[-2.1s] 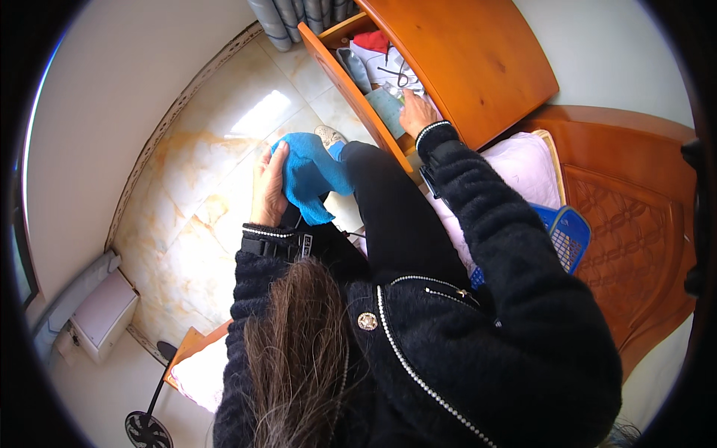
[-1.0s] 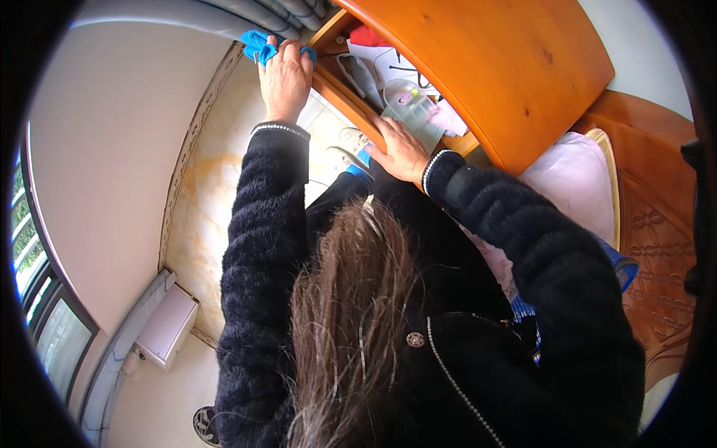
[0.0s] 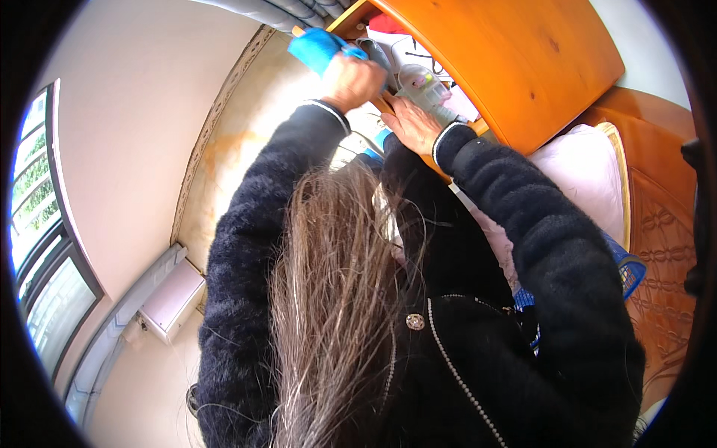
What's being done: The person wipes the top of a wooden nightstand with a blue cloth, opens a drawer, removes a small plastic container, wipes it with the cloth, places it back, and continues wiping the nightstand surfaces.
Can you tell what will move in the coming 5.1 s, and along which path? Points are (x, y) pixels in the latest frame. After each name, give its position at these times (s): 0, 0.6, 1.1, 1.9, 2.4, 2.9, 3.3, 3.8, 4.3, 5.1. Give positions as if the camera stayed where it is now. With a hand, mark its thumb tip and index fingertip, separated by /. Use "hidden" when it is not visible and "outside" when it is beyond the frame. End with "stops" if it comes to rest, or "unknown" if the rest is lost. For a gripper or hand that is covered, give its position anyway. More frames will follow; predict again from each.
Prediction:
blue cloth: (323, 52) (366, 87) (356, 85) (452, 170) (319, 64) (425, 118) (342, 22) (437, 110) (413, 59) (431, 76)
left hand: (374, 80)/(367, 80) (395, 117)/(393, 81) (299, 114)/(299, 101) (311, 112)/(317, 100) (305, 111)/(312, 101) (311, 112)/(318, 101) (311, 114)/(316, 104) (314, 111)/(320, 101) (314, 116)/(320, 106) (317, 116)/(324, 107)
right hand: (383, 118)/(394, 108) (380, 136)/(387, 90) (357, 95)/(369, 71) (457, 183)/(451, 158) (361, 66)/(334, 67) (435, 150)/(439, 138) (352, 49)/(350, 32) (452, 138)/(438, 122) (428, 91)/(419, 78) (435, 99)/(428, 86)

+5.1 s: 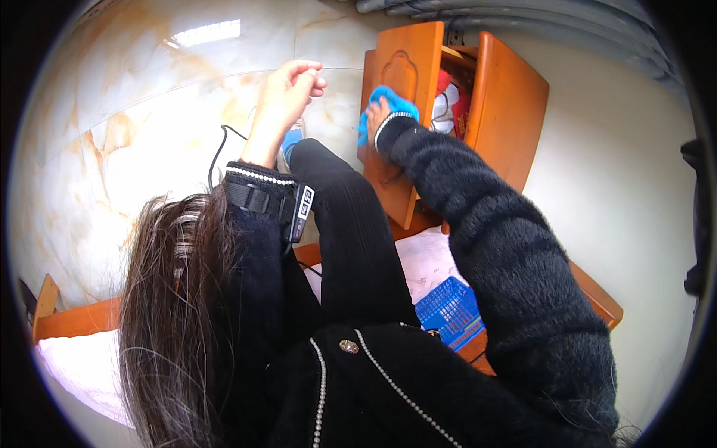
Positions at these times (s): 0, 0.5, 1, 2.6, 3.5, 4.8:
blue cloth: (387, 110) (416, 110) (420, 20) (394, 11) (379, 143) (402, 15)
right hand: (375, 130)/(374, 114) (399, 139)/(392, 118) (403, 32)/outside (377, 42)/(415, 7) (377, 197)/(385, 179) (372, 41)/(395, 32)

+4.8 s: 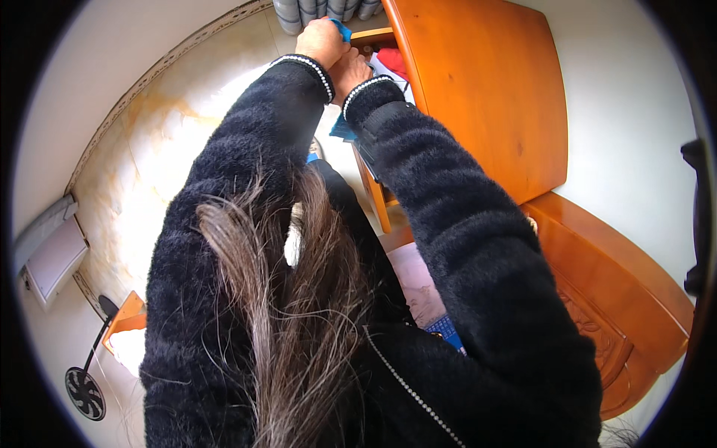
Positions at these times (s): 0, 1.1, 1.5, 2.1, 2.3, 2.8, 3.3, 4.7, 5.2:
blue cloth: (341, 36) (441, 168) (443, 176) (411, 35) (398, 5) (418, 56) (438, 160) (511, 166) (498, 170)
left hand: (346, 36)/(331, 33) (435, 175)/(422, 172) (439, 179)/(428, 186) (408, 36)/(400, 43) (397, 10)/(384, 22) (413, 58)/(406, 59) (429, 167)/(424, 162) (493, 205)/(509, 189) (478, 213)/(501, 196)
right hand: (322, 73)/(342, 54) (445, 200)/(443, 175) (459, 201)/(455, 189) (428, 46)/(422, 41) (418, 15)/(412, 10) (435, 73)/(426, 64) (450, 183)/(447, 174) (515, 170)/(513, 167) (501, 173)/(489, 171)

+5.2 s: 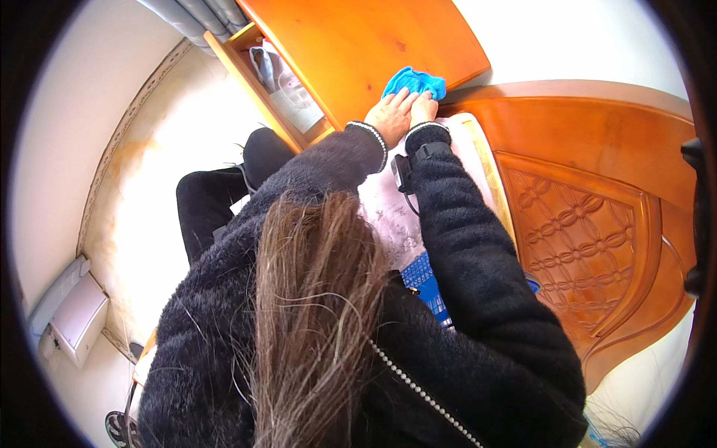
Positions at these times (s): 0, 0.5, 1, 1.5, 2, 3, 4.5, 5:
blue cloth: (414, 85) (373, 103) (362, 107) (355, 93) (325, 52) outside (347, 89) (342, 87)
left hand: (401, 128)/(419, 103) (363, 147)/(376, 125) (358, 137)/(356, 119) (360, 111)/(359, 98) (328, 66)/(321, 53) outside (252, 72)/(252, 83) (258, 62)/(268, 83)
right hand: (426, 90)/(417, 96) (388, 110)/(380, 121) (376, 131)/(392, 120) (334, 120)/(344, 87) (326, 87)/(316, 55) unknown

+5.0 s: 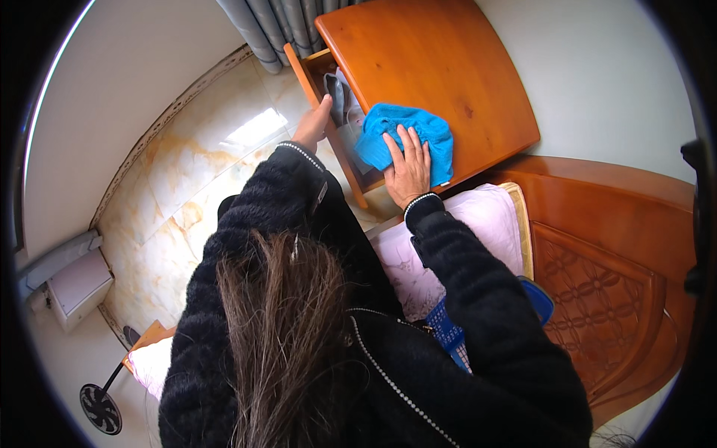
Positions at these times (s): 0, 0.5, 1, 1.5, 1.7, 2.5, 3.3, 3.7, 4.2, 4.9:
blue cloth: (407, 139) (403, 143) (405, 143) (401, 133) (395, 103) (404, 141) (407, 145) (418, 134) (422, 145) (413, 127)
wooden nightstand drawer: (336, 123) (342, 92) (363, 108) (363, 108) (363, 108) (363, 108) (363, 108) (363, 108) hidden hidden
left hand: (326, 94)/(329, 116) (361, 78)/(366, 100) (359, 104)/(365, 111) (298, 113)/(314, 111) (294, 110)/(310, 107) (304, 112)/(307, 108) (360, 138)/(361, 124) (413, 172)/(429, 145) (411, 173)/(425, 140) (391, 152)/(414, 122)
right hand: (392, 164)/(387, 134) (391, 163)/(389, 138) (397, 160)/(395, 135) (397, 162)/(386, 143) (394, 134)/(385, 118) (401, 171)/(406, 162) (409, 178)/(409, 169) (419, 169)/(419, 143) (419, 166)/(426, 139) (394, 156)/(413, 122)

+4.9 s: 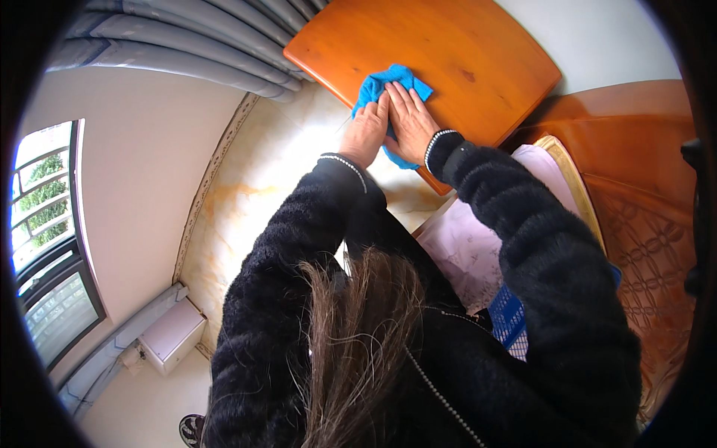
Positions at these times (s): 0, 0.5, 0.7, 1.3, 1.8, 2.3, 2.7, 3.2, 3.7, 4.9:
blue cloth: (390, 99) (380, 91) (376, 86) (381, 84) (396, 93) (402, 96) (408, 94) (433, 57) (431, 33) (358, 57)
left hand: (382, 134)/(386, 93) (368, 114)/(370, 78) (365, 109)/(367, 74) (370, 97)/(370, 75) (389, 104)/(392, 80) (400, 109)/(402, 85) (396, 117)/(408, 80) (413, 77)/(434, 38) (415, 53)/(428, 17) (356, 75)/(359, 53)
right hand: (384, 137)/(386, 93) (376, 126)/(371, 82) (372, 121)/(371, 78) (375, 117)/(375, 78) (382, 124)/(388, 83) (385, 126)/(406, 83) (394, 120)/(414, 78) (422, 68)/(438, 34) (422, 43)/(435, 13) unknown

